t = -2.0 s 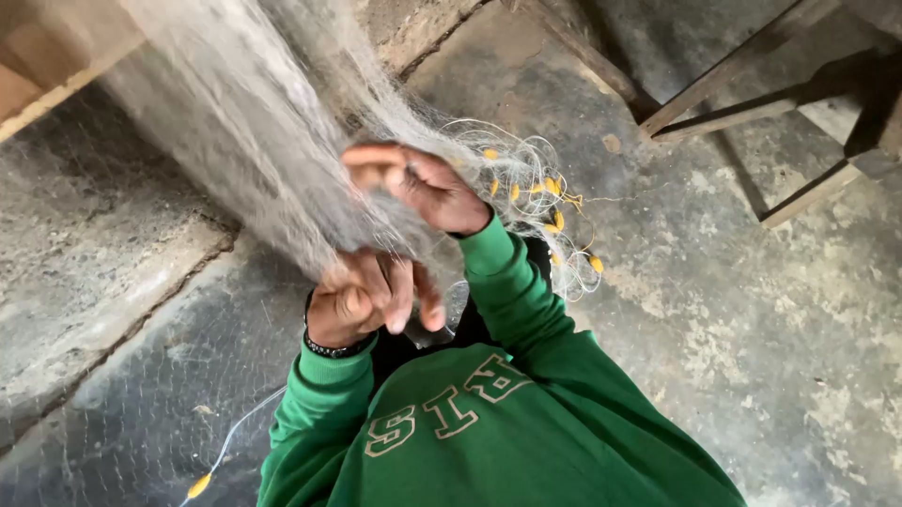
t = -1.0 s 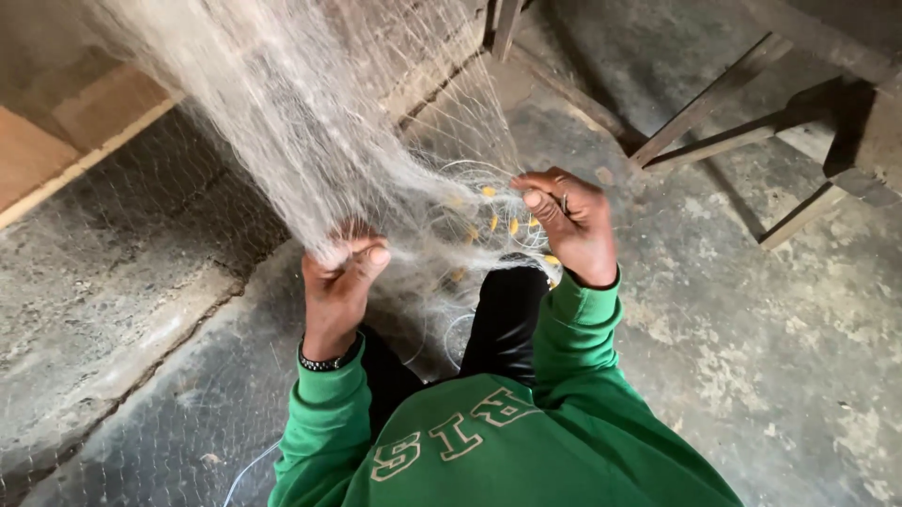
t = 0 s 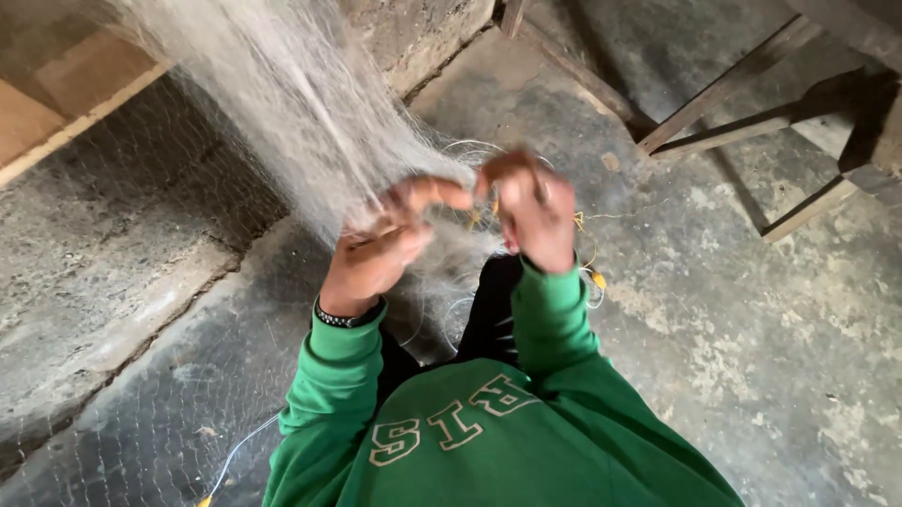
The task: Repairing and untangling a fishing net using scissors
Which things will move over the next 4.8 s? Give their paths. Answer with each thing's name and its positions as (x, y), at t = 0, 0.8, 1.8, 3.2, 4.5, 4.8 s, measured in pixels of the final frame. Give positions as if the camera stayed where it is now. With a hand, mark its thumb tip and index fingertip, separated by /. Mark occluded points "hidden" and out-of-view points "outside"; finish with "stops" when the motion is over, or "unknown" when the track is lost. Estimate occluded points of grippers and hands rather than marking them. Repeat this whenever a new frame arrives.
white fishing net with yellow floats: (324, 134) (313, 166) (321, 151) (322, 154) (318, 151) (299, 158)
red-handled scissors: (510, 245) (548, 194) (530, 176) (531, 176) (448, 203) (428, 211)
left hand: (427, 231)/(438, 232) (270, 225)/(285, 237) (330, 209)/(307, 194) (270, 224)/(302, 231) (343, 241)/(342, 203) (283, 248)/(299, 244)
right hand: (507, 185)/(494, 215) (529, 148)/(536, 149) (541, 129)/(556, 125) (547, 100)/(558, 99) (392, 141)/(387, 120) (384, 180)/(378, 173)

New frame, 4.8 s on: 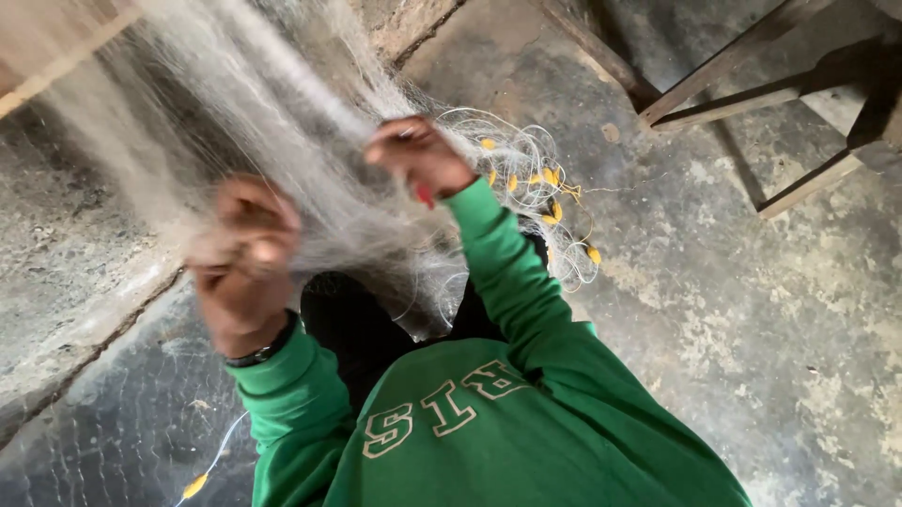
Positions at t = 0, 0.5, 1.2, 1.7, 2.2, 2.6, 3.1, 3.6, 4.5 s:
white fishing net with yellow floats: (282, 134) (305, 137) (307, 126) (282, 146) (296, 144) (299, 138) (313, 130) (304, 121) (306, 135)
red-handled scissors: (423, 190) (523, 161) (483, 171) (436, 195) (498, 180) (519, 194) (519, 200) (517, 205) (499, 336)
left hand: (267, 237)/(284, 232) (173, 197)/(168, 177) (351, 215)/(360, 203) (262, 276)/(270, 239) (302, 219)/(293, 207) (261, 218)/(257, 209) (349, 213)/(327, 183) (343, 208)/(347, 178) (301, 209)/(300, 198)
right hand: (375, 156)/(369, 149) (546, 82)/(554, 80) (464, 103)/(459, 95) (381, 149)/(375, 140) (528, 101)/(530, 109) (533, 135)/(535, 143) (544, 137)/(547, 143) (544, 138)/(544, 147) (467, 278)/(466, 283)

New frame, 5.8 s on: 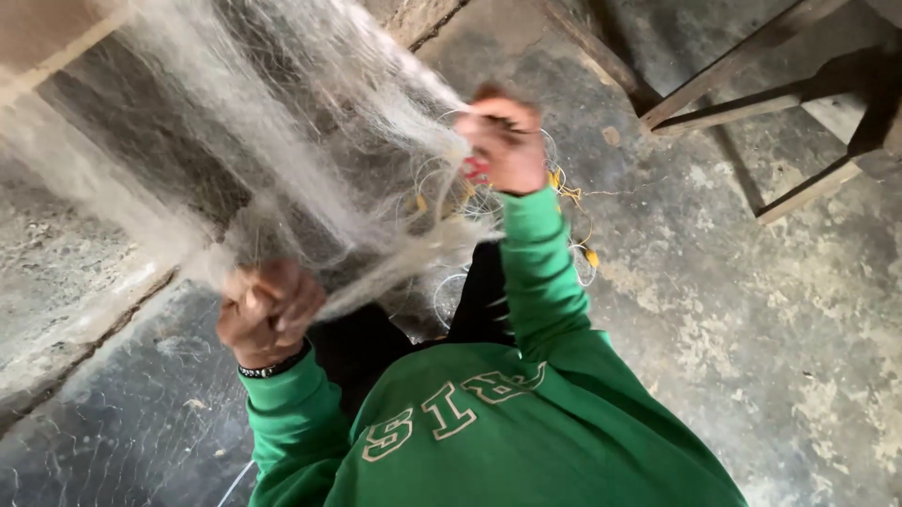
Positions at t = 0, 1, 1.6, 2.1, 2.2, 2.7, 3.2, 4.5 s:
white fishing net with yellow floats: (289, 155) (298, 155) (316, 163) (344, 137) (359, 136) (388, 142) (376, 145) (385, 139)
red-handled scissors: (478, 168) (546, 162) (551, 174) (534, 197) (531, 202) (516, 223) hidden hidden
left hand: (265, 294)/(282, 315) (215, 231)/(239, 233) (183, 228)/(209, 245) (427, 235)/(431, 198) (486, 246)/(474, 188) (524, 264)/(495, 195) (506, 237)/(500, 198) (485, 266)/(478, 245)
right hand: (461, 125)/(465, 109) (589, 101)/(602, 114) (549, 119)/(552, 121) (451, 267)/(468, 190) (452, 240)/(485, 179) (541, 169)/(531, 174) (460, 186)/(472, 179) (498, 153)/(498, 174)

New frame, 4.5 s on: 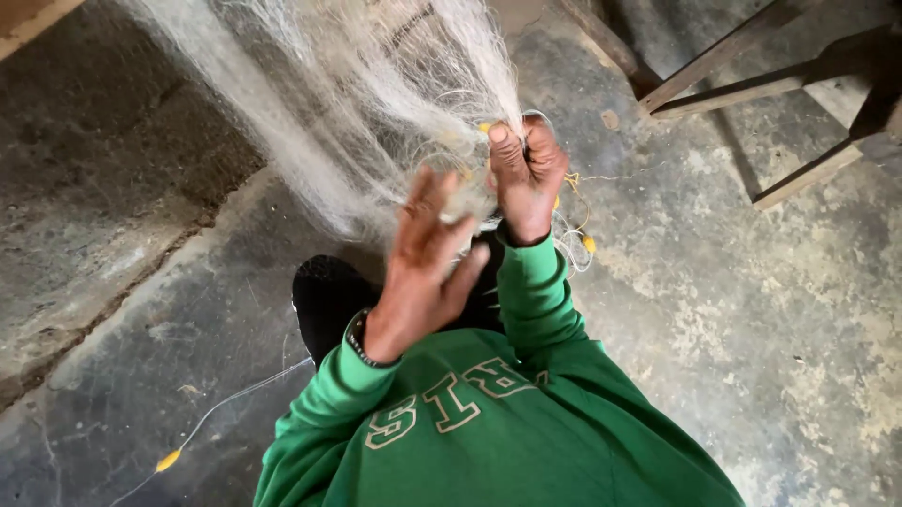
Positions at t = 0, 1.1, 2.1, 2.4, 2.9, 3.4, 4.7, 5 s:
white fishing net with yellow floats: (381, 113) (384, 138) (407, 134) (388, 131) (305, 130) (277, 146) (277, 143) (268, 144)
red-handled scissors: hidden (526, 190) (574, 186) (511, 208) (463, 204) (418, 200) (334, 157) (397, 148)
left hand: (485, 246)/(479, 223) (433, 210)/(436, 192) (174, 231)/(165, 217) (337, 279)/(332, 246) (354, 220)/(361, 211) (305, 290)/(340, 272) (355, 261)/(374, 247) (291, 246)/(316, 270)
right hand: (499, 128)/(498, 150) (570, 130)/(549, 159) (649, 133)/(626, 156) (553, 153)/(546, 172) (385, 271)/(386, 257) (357, 150)/(345, 144) (264, 65)/outside (372, 69)/(373, 56)

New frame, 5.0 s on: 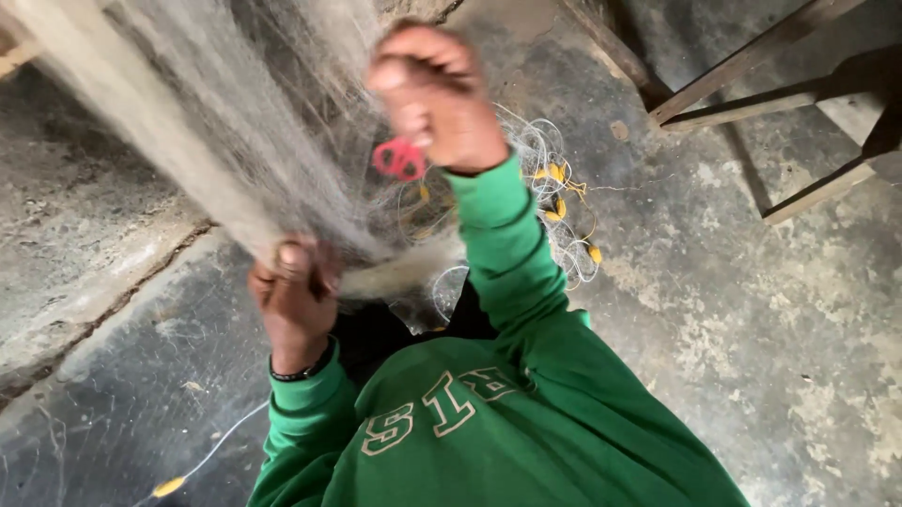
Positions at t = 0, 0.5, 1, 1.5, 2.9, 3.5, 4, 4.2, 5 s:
white fishing net with yellow floats: (275, 148) (287, 145) (288, 153) (289, 159) (277, 156) (266, 161) (280, 160) (290, 160) (263, 158)
red-handled scissors: (402, 155) (500, 130) (528, 119) (564, 122) (432, 208) (393, 219) (467, 171) (499, 170) (482, 188)
left hand: (294, 249)/(318, 273) (263, 244)/(286, 233) (256, 231)/(279, 221) (266, 226)/(287, 223) (337, 273)/(356, 275) (346, 316)/(368, 308) (288, 313)/(304, 298) (259, 292)/(267, 278) (298, 290)/(325, 281)
right hand: (379, 77)/(380, 65) (537, 49)/(536, 46) (585, 26)/(574, 29) (639, 39)/(633, 30) (421, 148)/(423, 150) (315, 196)/(302, 164) (472, 95)/(468, 105) (525, 97)/(518, 101) (338, 210)/(318, 166)

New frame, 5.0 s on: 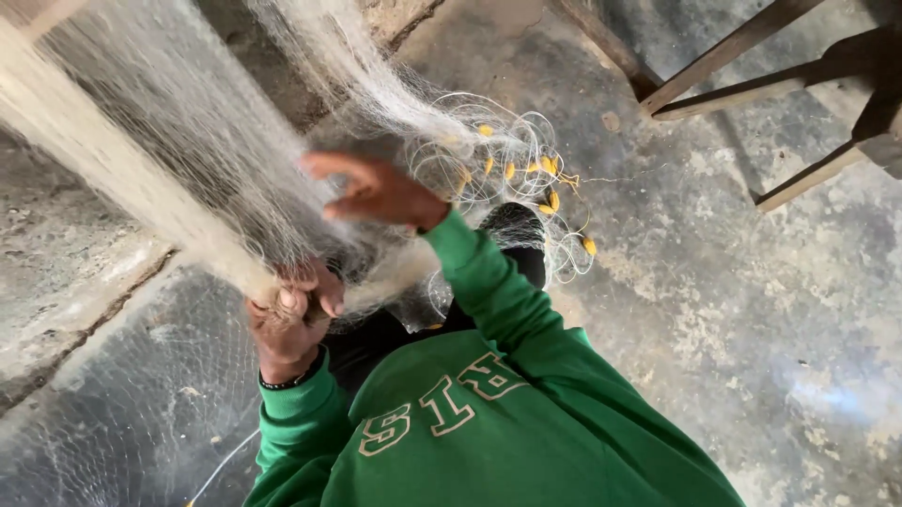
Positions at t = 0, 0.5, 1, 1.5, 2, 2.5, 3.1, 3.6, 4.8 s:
white fishing net with yellow floats: (247, 162) (272, 161) (257, 159) (265, 158) (272, 159) (286, 149) (295, 146) (293, 150) (303, 150)
red-handled scissors: (470, 185) (461, 196) (433, 193) (411, 212) (486, 196) (517, 207) (540, 197) (548, 198) (598, 188)
left hand: (287, 293)/(314, 283) (215, 268)/(236, 257) (279, 268)/(301, 262) (240, 272)/(264, 262) (227, 239)/(244, 234) (269, 222)/(292, 217) (281, 224)/(297, 223) (282, 233)/(305, 228) (312, 247)/(334, 239)
right hand: (325, 212)/(305, 167) (482, 154)/(490, 149) (391, 146)/(379, 113) (373, 187)/(380, 188) (511, 164)/(522, 173) (575, 160)/(580, 169) (607, 149)/(608, 162) (618, 153)/(620, 165) (691, 154)/(693, 158)

